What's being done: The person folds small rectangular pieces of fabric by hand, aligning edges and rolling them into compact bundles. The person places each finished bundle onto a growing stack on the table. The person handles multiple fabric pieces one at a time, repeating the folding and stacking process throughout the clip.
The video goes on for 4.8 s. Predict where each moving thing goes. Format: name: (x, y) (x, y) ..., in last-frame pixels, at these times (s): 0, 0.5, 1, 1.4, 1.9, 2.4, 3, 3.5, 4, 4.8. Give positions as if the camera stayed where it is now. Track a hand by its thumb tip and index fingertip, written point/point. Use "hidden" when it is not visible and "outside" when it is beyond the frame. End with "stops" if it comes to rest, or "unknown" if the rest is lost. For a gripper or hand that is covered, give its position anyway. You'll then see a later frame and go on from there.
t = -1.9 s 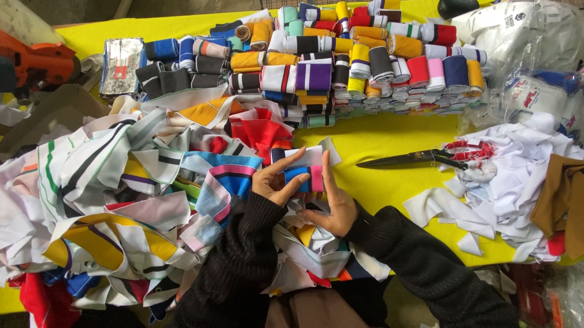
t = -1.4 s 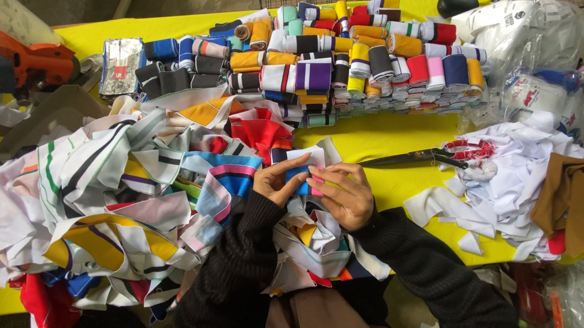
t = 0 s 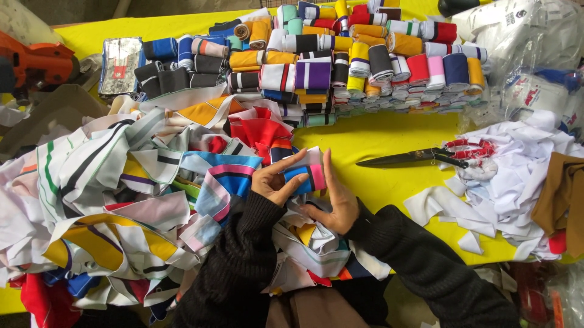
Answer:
left hand: (306, 176)/(302, 149) (306, 179)/(303, 150) (299, 174)/(303, 151) (311, 178)/(310, 151) (316, 184)/(313, 153) (307, 176)/(304, 150) (301, 180)/(303, 150) (312, 181)/(314, 153) (306, 174)/(304, 144) (306, 179)/(312, 158)
right hand: (299, 207)/(324, 151) (315, 194)/(310, 188) (321, 186)/(318, 176) (326, 175)/(326, 165) (323, 179)/(325, 159) (306, 199)/(336, 142) (315, 189)/(314, 182) (325, 180)/(333, 164) (301, 201)/(333, 148) (318, 187)/(318, 177)

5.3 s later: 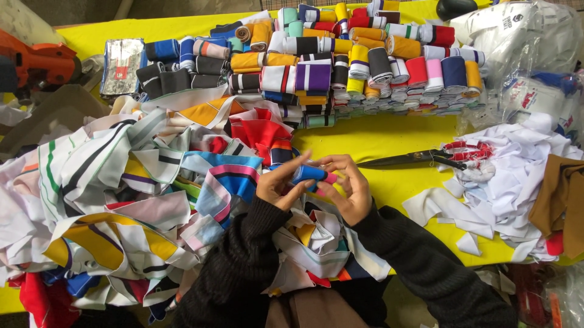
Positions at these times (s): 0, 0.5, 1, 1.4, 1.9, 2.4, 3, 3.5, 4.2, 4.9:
blue and pink fabric strip: (313, 175) (321, 183) (321, 182) (314, 173) (314, 172) (308, 167) (351, 133) (321, 117) (315, 76) (317, 74)
left hand: (312, 183)/(310, 151) (317, 196)/(309, 149) (317, 197)/(312, 150) (312, 186)/(296, 143) (319, 184)/(309, 169) (306, 169)/(282, 148) (299, 166)/(284, 143) (299, 165)/(289, 145) (299, 167)/(291, 148) (301, 167)/(296, 151)
right hand: (317, 181)/(324, 173) (316, 186)/(326, 168) (320, 188)/(322, 169) (314, 185)/(315, 174) (318, 180)/(315, 172) (316, 183)/(325, 166) (355, 146)/(354, 137) (321, 130)/(324, 117) (318, 82)/(323, 73) (318, 93)/(320, 76)

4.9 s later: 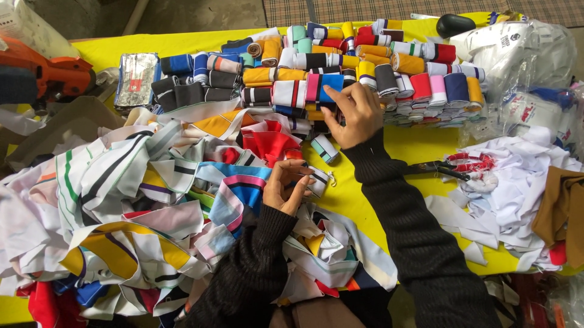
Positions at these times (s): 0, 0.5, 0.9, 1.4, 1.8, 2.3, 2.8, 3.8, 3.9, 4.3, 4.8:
white fabric roll with black stripe: (318, 180) (318, 180) (318, 180) (318, 180) (315, 184) (323, 174) (324, 184) (330, 143) stops
navy, orange and white fabric strip: (368, 267) (368, 267) (368, 267) (368, 267) (368, 267) (368, 267) (368, 267) (368, 267) (368, 267) (368, 267) (345, 220)
left hand: (307, 177)/(303, 161) (307, 178)/(303, 164) (308, 178)/(305, 164) (299, 173)/(298, 161) (297, 172)/(295, 159) (316, 182)/(310, 158) (309, 181)/(312, 184) (278, 168)/(271, 154) (278, 168)/(271, 153) (282, 168)/(280, 155) (325, 190)/(321, 176)
right hand: (324, 105)/(326, 89) (325, 158)/(331, 150) (335, 150)/(336, 147) (339, 154)/(341, 145) (319, 191)/(318, 177) (330, 173)/(323, 174) (328, 176)/(317, 172) (324, 150)/(332, 141) (325, 146)/(333, 139) (315, 221)/(321, 209) (332, 176)/(334, 173)

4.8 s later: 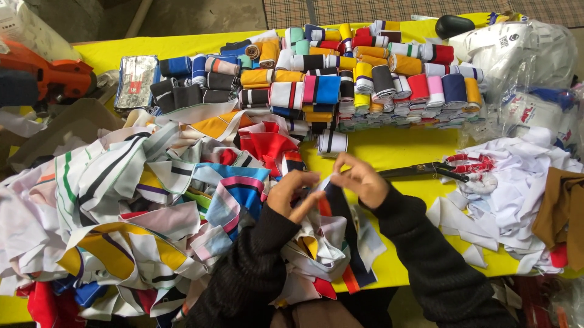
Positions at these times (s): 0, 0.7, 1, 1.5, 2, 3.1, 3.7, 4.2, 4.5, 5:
navy, orange and white fabric strip: (344, 223) (340, 203) (344, 178) (330, 191) (343, 178) (319, 161) (311, 173) (313, 191) (304, 190) (301, 186)
left hand: (325, 193)/(321, 179) (321, 192)/(314, 193) (315, 187)/(313, 187) (317, 192)/(311, 176) (322, 195)/(319, 191) (330, 199)/(318, 176) (316, 192)/(315, 195) (303, 178)/(310, 183) (303, 170)/(310, 169) (294, 175)/(299, 172)
right hand: (332, 179)/(334, 176) (318, 197)/(321, 193) (369, 148)/(368, 142) (322, 190)/(323, 186) (353, 153)/(354, 149) (383, 200)/(335, 139) (386, 204)/(327, 150) (320, 191)/(311, 163) (312, 215)/(303, 210) (309, 196)/(306, 194)

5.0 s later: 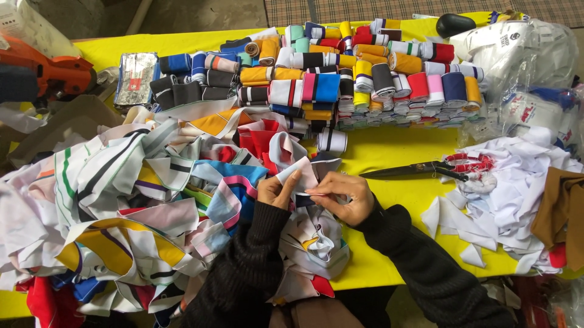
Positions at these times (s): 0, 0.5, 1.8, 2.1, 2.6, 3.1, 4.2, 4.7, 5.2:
navy, orange and white fabric strip: (302, 186) (307, 184) (311, 180) (313, 178) (312, 178) (309, 175) (313, 177) (307, 175) (307, 175)
left hand: (295, 175)/(300, 172) (312, 184)/(309, 173) (302, 176)/(305, 166) (313, 178)/(312, 167) (306, 177)/(307, 164) (304, 177)/(305, 164) (308, 179)/(313, 167) (302, 175)/(305, 161) (303, 174)/(304, 159)
right hand: (310, 196)/(307, 194) (314, 189)/(315, 174) (324, 178)/(322, 174) (320, 177)/(321, 169) (320, 175)/(322, 169) (316, 188)/(310, 188) (319, 180)/(321, 170) (317, 186)/(333, 142) (315, 187)/(307, 175)

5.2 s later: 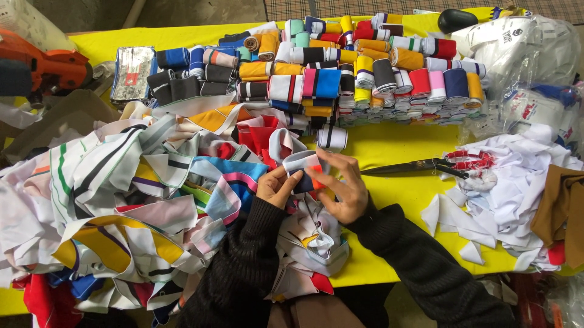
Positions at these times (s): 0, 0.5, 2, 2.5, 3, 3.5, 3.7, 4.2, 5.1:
navy, orange and white fabric strip: (307, 173) (304, 184) (307, 178) (303, 179) (307, 188) (313, 179) (311, 180) (305, 178) (311, 178)
left hand: (302, 172)/(304, 157) (300, 174)/(301, 161) (299, 175)/(300, 164) (299, 173)/(302, 162) (293, 171)/(303, 174) (304, 177)/(313, 171) (309, 178)/(312, 163) (301, 176)/(303, 161) (299, 175)/(303, 162)
right hand: (315, 185)/(307, 172) (313, 201)/(306, 196) (310, 196)/(303, 182) (312, 193)/(305, 190) (313, 191)/(309, 186) (314, 183)/(315, 173) (317, 180)/(319, 171) (310, 194)/(309, 180) (319, 179)/(318, 173)

